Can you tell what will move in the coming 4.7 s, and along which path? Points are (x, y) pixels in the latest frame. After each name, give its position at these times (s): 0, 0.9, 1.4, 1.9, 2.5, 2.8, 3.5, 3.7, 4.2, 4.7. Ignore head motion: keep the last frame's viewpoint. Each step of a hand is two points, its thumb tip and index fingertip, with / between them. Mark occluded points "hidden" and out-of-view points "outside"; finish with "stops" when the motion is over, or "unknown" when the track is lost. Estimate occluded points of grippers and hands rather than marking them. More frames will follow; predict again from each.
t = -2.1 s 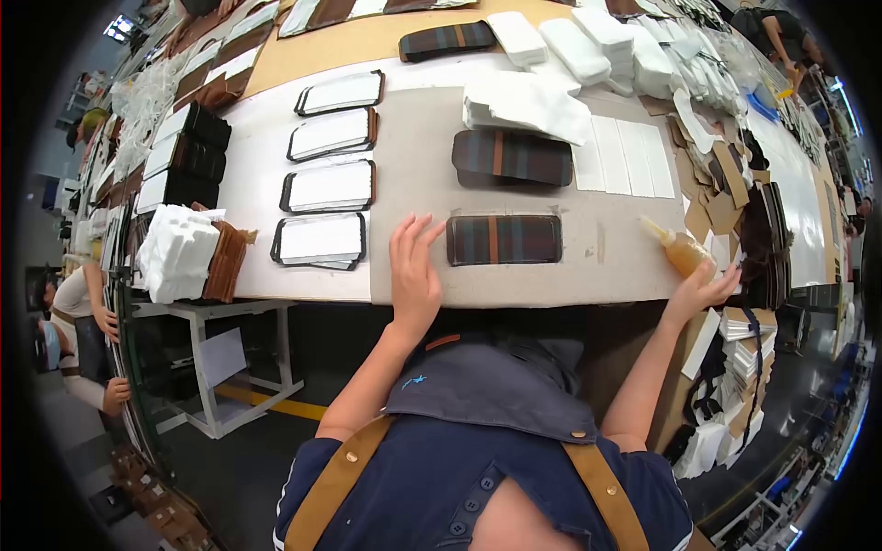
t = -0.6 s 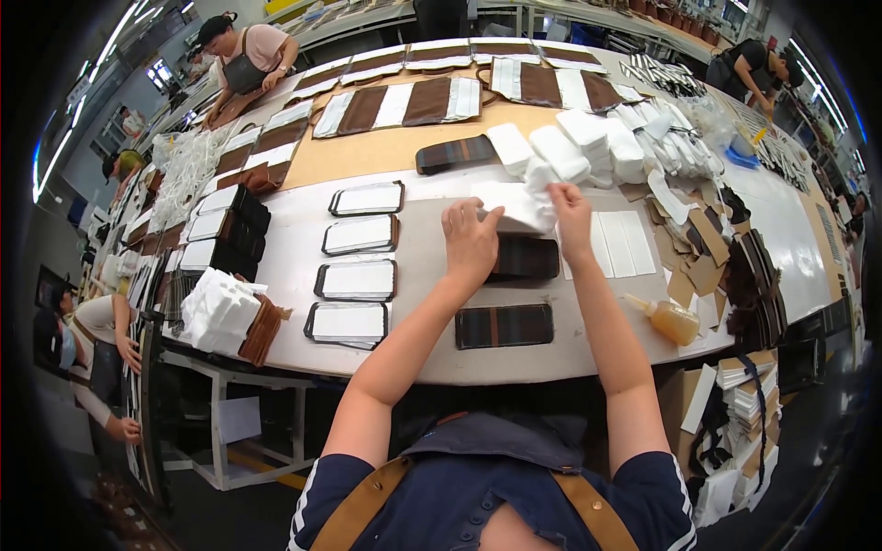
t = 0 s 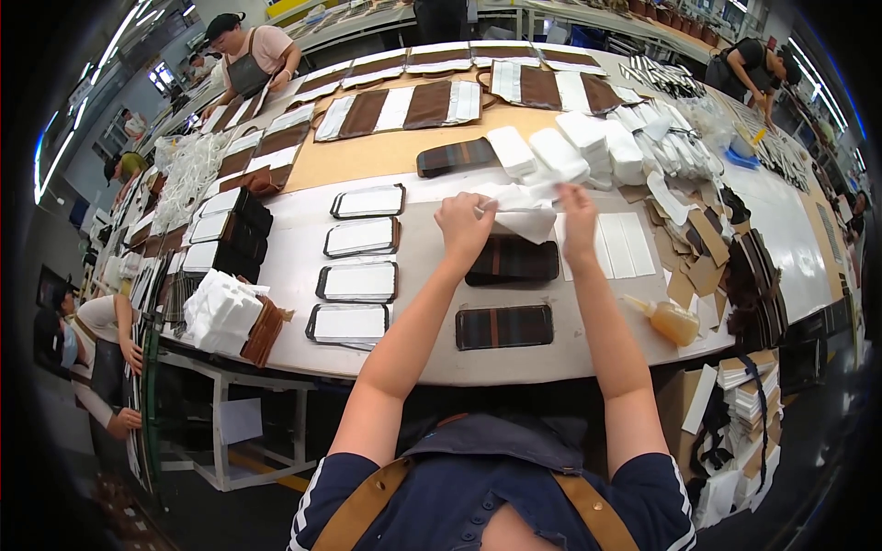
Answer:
thin white padding sheet: (524, 207) (504, 269) (507, 313) (503, 327) stops
white card strip: (569, 247) (569, 247) (569, 247) (569, 247) (569, 247) (569, 247) (569, 247) (569, 247) (569, 247) (590, 241)
left hand: (495, 208)/(486, 205) (491, 265)/(512, 255) (465, 324)/(462, 321) (464, 338)/(454, 337) (465, 338)/(455, 331) (464, 337)/(464, 316) (448, 339)/(465, 326) (459, 341)/(462, 312) (476, 349)/(456, 311) (456, 337)/(446, 311)
right hand: (559, 185)/(556, 183) (566, 277)/(543, 264) (546, 314)/(554, 323) (536, 329)/(551, 329) (537, 328)/(551, 326) (538, 326)/(551, 325) (546, 326)/(549, 307) (547, 331)/(564, 296) (570, 308)/(581, 275) (608, 252)/(608, 246)

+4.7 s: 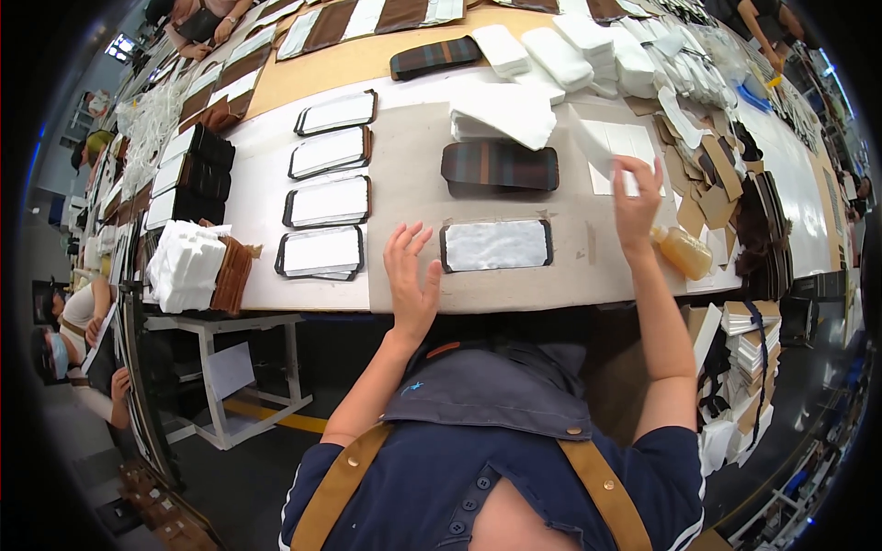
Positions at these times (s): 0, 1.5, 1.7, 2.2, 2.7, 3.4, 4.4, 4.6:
white card strip: (598, 152) (536, 226) (532, 226) (542, 204) (492, 239) stops
left hand: (441, 259)/(429, 229) (518, 311)/(509, 250) (499, 295)/(481, 243) (476, 259)/(473, 236) (444, 264)/(434, 236) (440, 264)/(433, 236) (446, 268)/(444, 248) (447, 267)/(443, 249)
right hand: (617, 166)/(616, 159) (546, 245)/(532, 231) (542, 247)/(529, 230) (553, 250)/(550, 222) (524, 250)/(516, 214) (515, 254)/(506, 220) (538, 235)/(532, 221) (538, 237)/(532, 221)

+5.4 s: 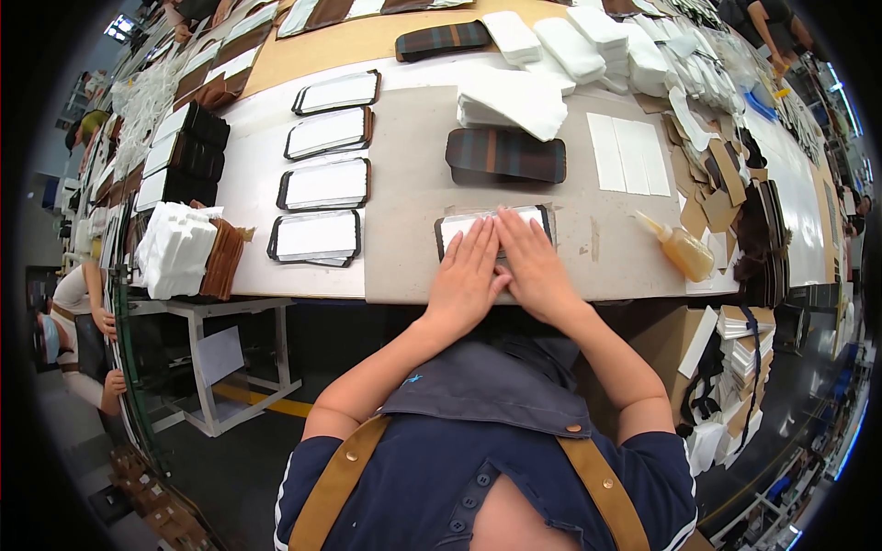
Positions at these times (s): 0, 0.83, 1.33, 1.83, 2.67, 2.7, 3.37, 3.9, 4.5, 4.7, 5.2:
glue squeeze bottle: (685, 253) (685, 253) (685, 253) (685, 253) (685, 253) (685, 253) (685, 253) (681, 251) (658, 250) (622, 250) (614, 250)
dark plaid panel: (493, 234) (490, 240) (328, 182) (318, 147) (312, 236) stops
dark plaid panel: (506, 154) (506, 154) (505, 152) (504, 158) (503, 238) stops
thin white padding sheet: (493, 234) (491, 241) (329, 183) (320, 149) hidden hidden hidden hidden hidden hidden hidden
white card strip: (493, 230) (490, 240) (327, 182) (318, 147) (311, 234) stops
left hand: (499, 271)/(492, 228) (448, 248)/(421, 210) (289, 182)/(288, 178) (278, 146)/(279, 145) (310, 226)/(296, 207) (330, 224)/(319, 204) (471, 284)/(469, 241) (460, 293)/(454, 241) (459, 281)/(453, 245) (448, 259)/(447, 246) (447, 255)/(449, 240)
right hand: (503, 264)/(506, 223) (544, 216)/(554, 215) (539, 181)/(535, 156) (538, 177)/(535, 171) (548, 249)/(540, 237) (548, 255)/(540, 242) (546, 244)/(547, 226) (694, 254)/(721, 249) (680, 257)/(695, 232) (610, 261)/(656, 229) (609, 254)/(646, 235)

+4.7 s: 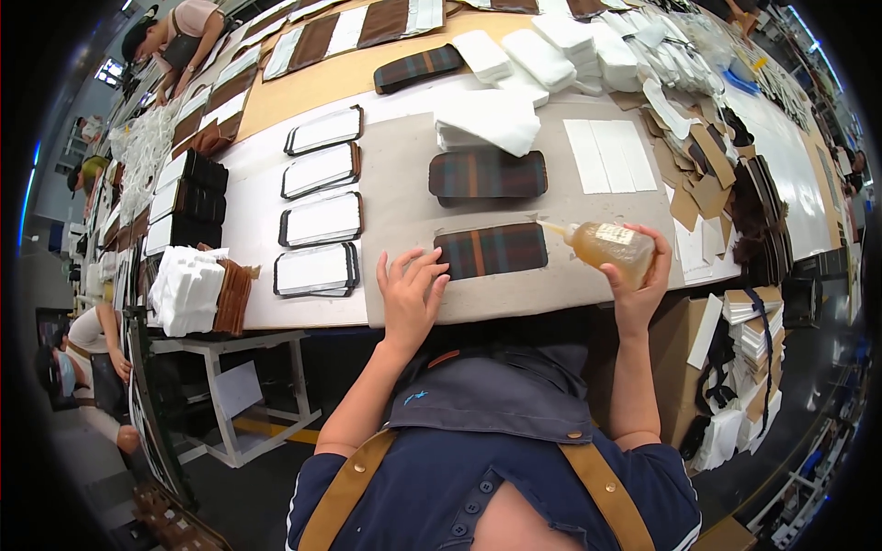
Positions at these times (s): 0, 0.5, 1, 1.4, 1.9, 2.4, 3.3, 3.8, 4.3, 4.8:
glue squeeze bottle: (611, 251) (603, 252) (602, 255) (578, 260) (521, 264) (510, 223) (506, 233) (608, 199) (606, 201) (610, 232)
left hand: (445, 279)/(443, 267) (443, 276)/(444, 261) (437, 274)/(440, 259) (431, 273)/(432, 255) (430, 273)/(431, 253) stops
right hand: (599, 263)/(643, 225) (599, 257)/(634, 233) (599, 259)/(633, 236) (570, 266)/(608, 238) (509, 277)/(546, 238) (514, 241)/(542, 188) (516, 243)/(517, 188) (632, 194)/(637, 165) (623, 199)/(635, 166) (626, 231)/(633, 193)

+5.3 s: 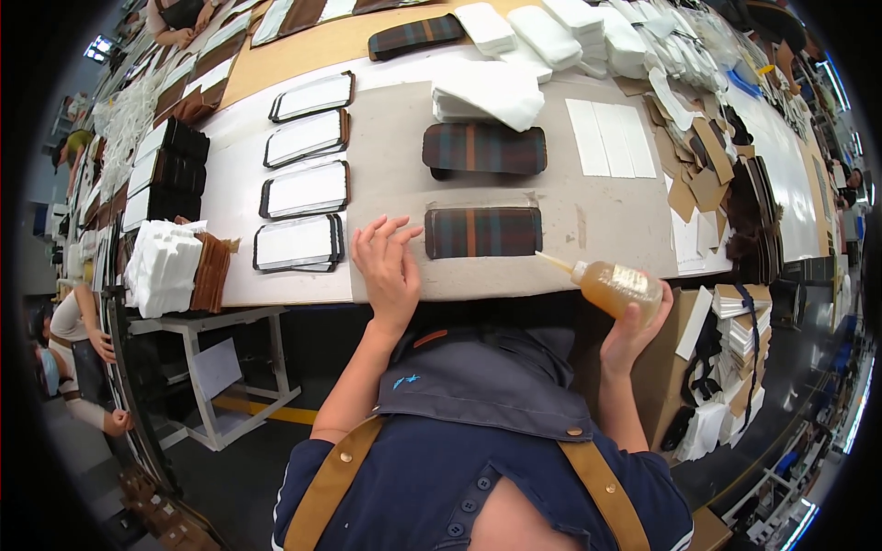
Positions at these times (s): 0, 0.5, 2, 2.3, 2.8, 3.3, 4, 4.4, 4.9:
glue squeeze bottle: (616, 289) (581, 303) (672, 236) stops
thin white padding sheet: (491, 92) (491, 92) (489, 87) (480, 85) (664, 94) (494, 183) (484, 223) stops
left hand: (404, 248)/(416, 232) (401, 248)/(415, 231) (398, 253)/(415, 228) (415, 203)/(435, 176) (513, 135)/(503, 99) (481, 174)/(506, 175) (452, 226)/(452, 236) (441, 240)/(425, 241) (442, 238)/(425, 240)
right hand: (632, 301)/(656, 274) (573, 322)/(629, 295) (505, 113)/(508, 94) (476, 89)/(482, 87) (671, 106)/(666, 99) (562, 197)/(548, 180) (530, 230)/(535, 234) (525, 238)/(541, 237) (524, 237)/(538, 237)

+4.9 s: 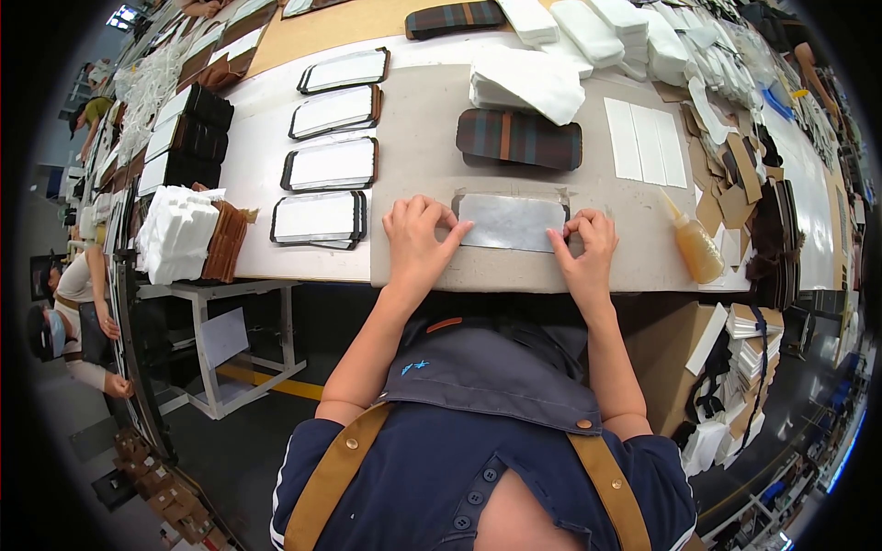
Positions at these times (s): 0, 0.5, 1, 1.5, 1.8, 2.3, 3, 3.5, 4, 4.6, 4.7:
white card strip: (623, 139) (623, 139) (623, 139) (623, 139) (623, 139) (624, 139) (533, 210) (519, 192) (510, 221) stops
left hand: (467, 226)/(450, 226) (467, 228)/(449, 208) (465, 227)/(476, 209) (479, 244)/(473, 200) (482, 275)/(474, 214) (440, 230)/(436, 201) (495, 213)/(487, 187) (464, 206)/(459, 190) (450, 234)/(447, 210) stops
right hand: (550, 234)/(565, 235) (553, 234)/(567, 235) (554, 235)/(554, 212) (525, 260)/(550, 204) (529, 275)/(559, 213) (634, 179)/(630, 167) (598, 232)/(598, 215) (546, 225)/(561, 180) (538, 245)/(539, 206) stops

